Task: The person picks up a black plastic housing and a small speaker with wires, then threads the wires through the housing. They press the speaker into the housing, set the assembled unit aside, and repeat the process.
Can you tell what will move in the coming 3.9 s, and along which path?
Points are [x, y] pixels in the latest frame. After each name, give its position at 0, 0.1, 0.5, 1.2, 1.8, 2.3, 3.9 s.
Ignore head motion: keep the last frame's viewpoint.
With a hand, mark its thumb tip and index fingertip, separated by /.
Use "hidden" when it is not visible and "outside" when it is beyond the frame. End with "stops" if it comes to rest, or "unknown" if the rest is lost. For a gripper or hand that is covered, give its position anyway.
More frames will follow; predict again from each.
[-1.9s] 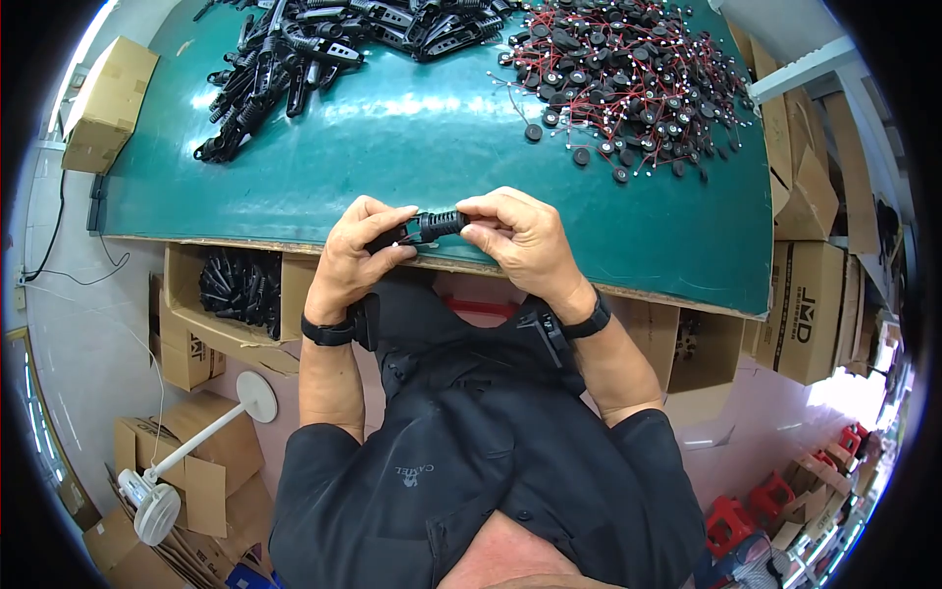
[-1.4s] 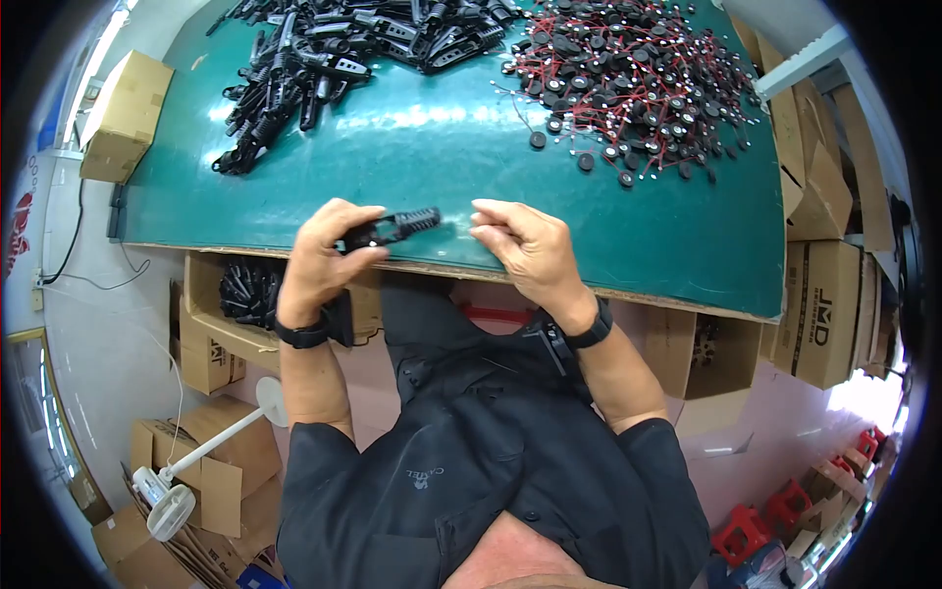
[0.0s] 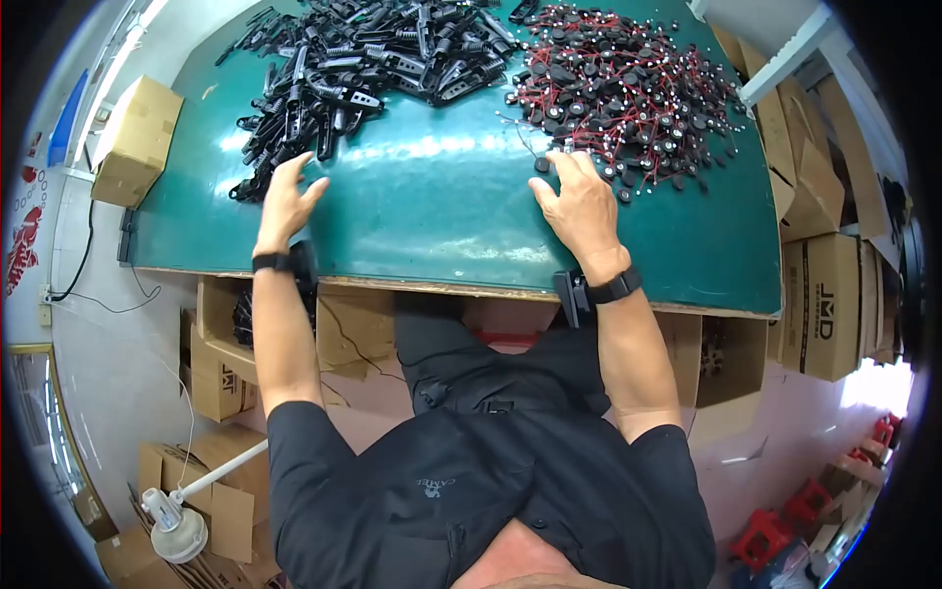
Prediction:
black plastic housing: [327, 134] [327, 134] [341, 204] [397, 223] [414, 228] [421, 244] [424, 246]
small round speaker with wires: [542, 165] [542, 165] [529, 193] [519, 207] [534, 193] [514, 212] [465, 250]
left hand: [322, 180]/[310, 152] [328, 166]/[317, 142] [336, 229]/[323, 209] [378, 241]/[388, 215] [415, 253]/[402, 221] [422, 263]/[412, 231] [425, 266]/[410, 238]
right hand: [538, 184]/[548, 162] [530, 176]/[539, 156] [522, 197]/[523, 181] [515, 212]/[511, 198] [524, 203]/[530, 184] [501, 219]/[520, 201] [464, 272]/[465, 264]

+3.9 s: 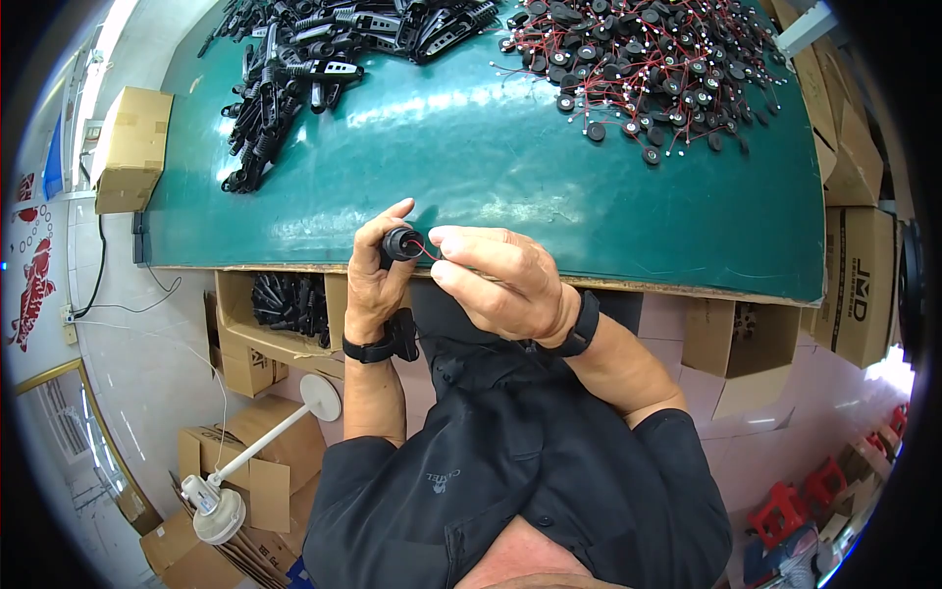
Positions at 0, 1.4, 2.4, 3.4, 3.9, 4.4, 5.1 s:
black plastic housing: [399, 244] [425, 243] [386, 198] hidden hidden hidden hidden
black plastic housing: hidden hidden hidden hidden [317, 98] [330, 151] [379, 190]
small round speaker with wires: [443, 250] [471, 230] hidden hidden hidden hidden hidden
small round speaker with wires: [595, 131] [595, 131] [595, 131] [582, 142] [577, 147] [586, 163] [574, 175]
left hand: [419, 250]/[397, 222] [428, 263]/[423, 216] [370, 209]/[374, 182] [319, 117]/[297, 94] [331, 104]/[308, 97] [313, 182]/[305, 155] [370, 214]/[365, 178]
right hand: [450, 269]/[442, 270] [475, 241]/[466, 221] [487, 237]/[486, 210] [574, 150]/[581, 125] [563, 151]/[566, 131] [580, 170]/[580, 151] [567, 181]/[568, 163]

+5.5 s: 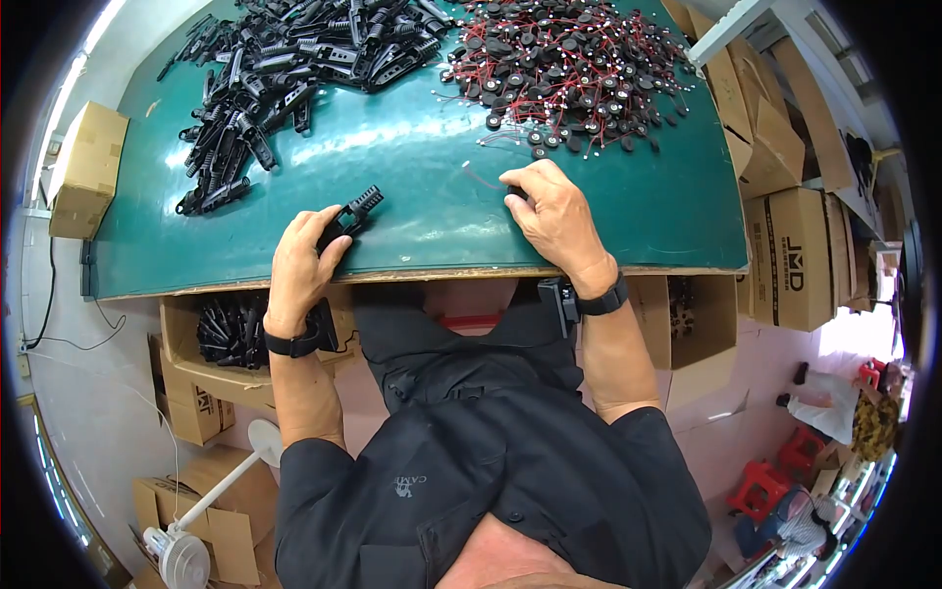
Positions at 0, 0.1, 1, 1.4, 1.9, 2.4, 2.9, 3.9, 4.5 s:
black plastic housing: [350, 216] [353, 219] [354, 220] [363, 228] [368, 230] [358, 238] [353, 246] [373, 239] [388, 240]
small round speaker with wires: [515, 191] [522, 186] [518, 178] [516, 175] [473, 176] [419, 234] [411, 256] [411, 227] [426, 228]
left hand: [343, 241]/[336, 208] [348, 242]/[342, 210] [346, 238]/[341, 210] [361, 242]/[356, 214] [370, 250]/[356, 218] [365, 253]/[348, 222] [364, 254]/[348, 226] [372, 258]/[362, 226] [377, 262]/[372, 227]
right hand: [511, 198]/[507, 179] [516, 194]/[512, 175] [510, 192]/[522, 188] [502, 184]/[502, 163] [470, 188]/[475, 164] [424, 261]/[423, 251] [412, 286]/[407, 274] [418, 245]/[411, 220] [427, 241]/[420, 217]

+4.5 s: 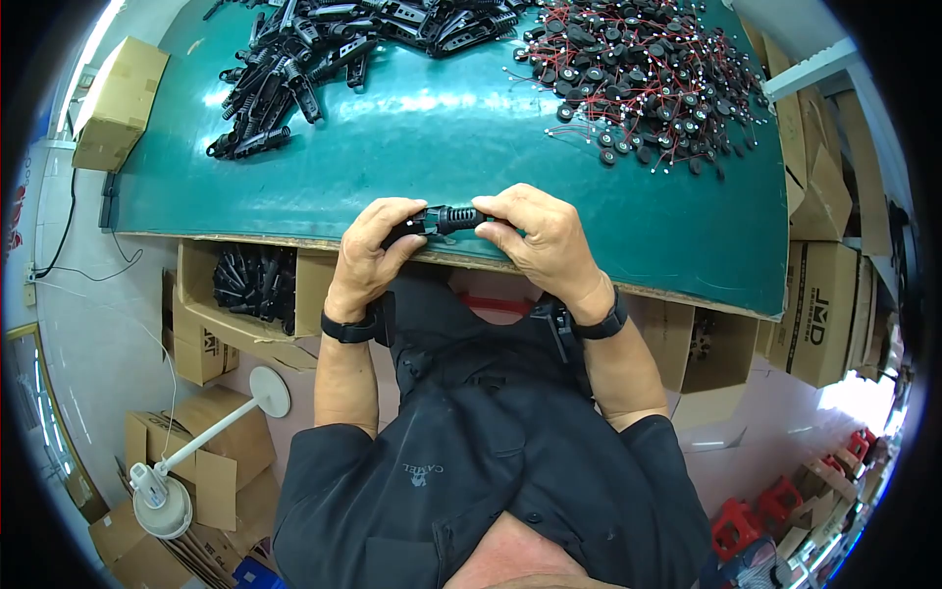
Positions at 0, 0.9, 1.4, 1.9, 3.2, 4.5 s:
black plastic housing: [437, 221] [329, 184] [366, 176] hidden hidden hidden
black plastic housing: [227, 143] [227, 143] [227, 143] [227, 143] hidden [278, 187]
left hand: [419, 241]/[420, 203] [327, 201]/[325, 168] [353, 186]/[354, 157] [246, 300]/[233, 299] [333, 326]/[297, 313] [284, 194]/[275, 162]
right hand: [480, 230]/[477, 204] [487, 219]/[486, 188] [484, 226]/[481, 202] [479, 227]/[474, 207] [497, 205]/[495, 186] [595, 181]/[602, 164]

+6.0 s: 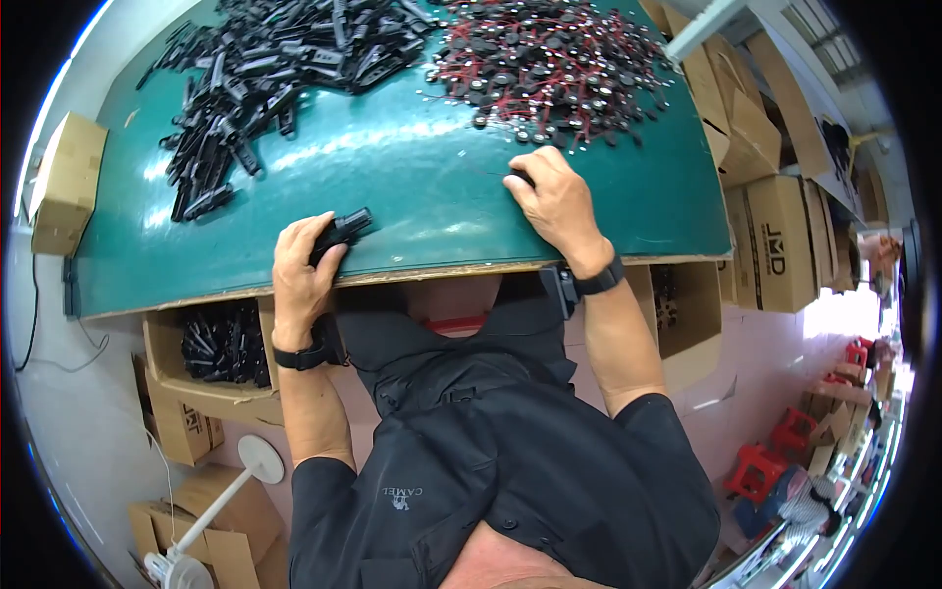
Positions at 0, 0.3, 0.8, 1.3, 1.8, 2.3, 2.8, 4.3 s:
black plastic housing: [339, 234] [355, 231] [369, 233] [368, 234] [368, 234] [361, 237] [366, 239] [296, 242]
small round speaker with wires: [521, 177] [500, 183] [456, 170] [419, 183] [408, 191] [395, 208] [402, 214] hidden
left hand: [340, 246]/[330, 214] [361, 247]/[345, 213] [375, 248]/[358, 215] [375, 250]/[358, 217] [373, 250]/[356, 217] [372, 253]/[353, 219] [370, 262]/[355, 223] [289, 256]/[293, 220]
right hand: [511, 181]/[515, 165] [496, 188]/[492, 169] [458, 175]/[452, 155] [428, 190]/[413, 172] [413, 201]/[401, 180] [399, 215]/[389, 196] [399, 224]/[395, 203] [414, 239]/[410, 216]

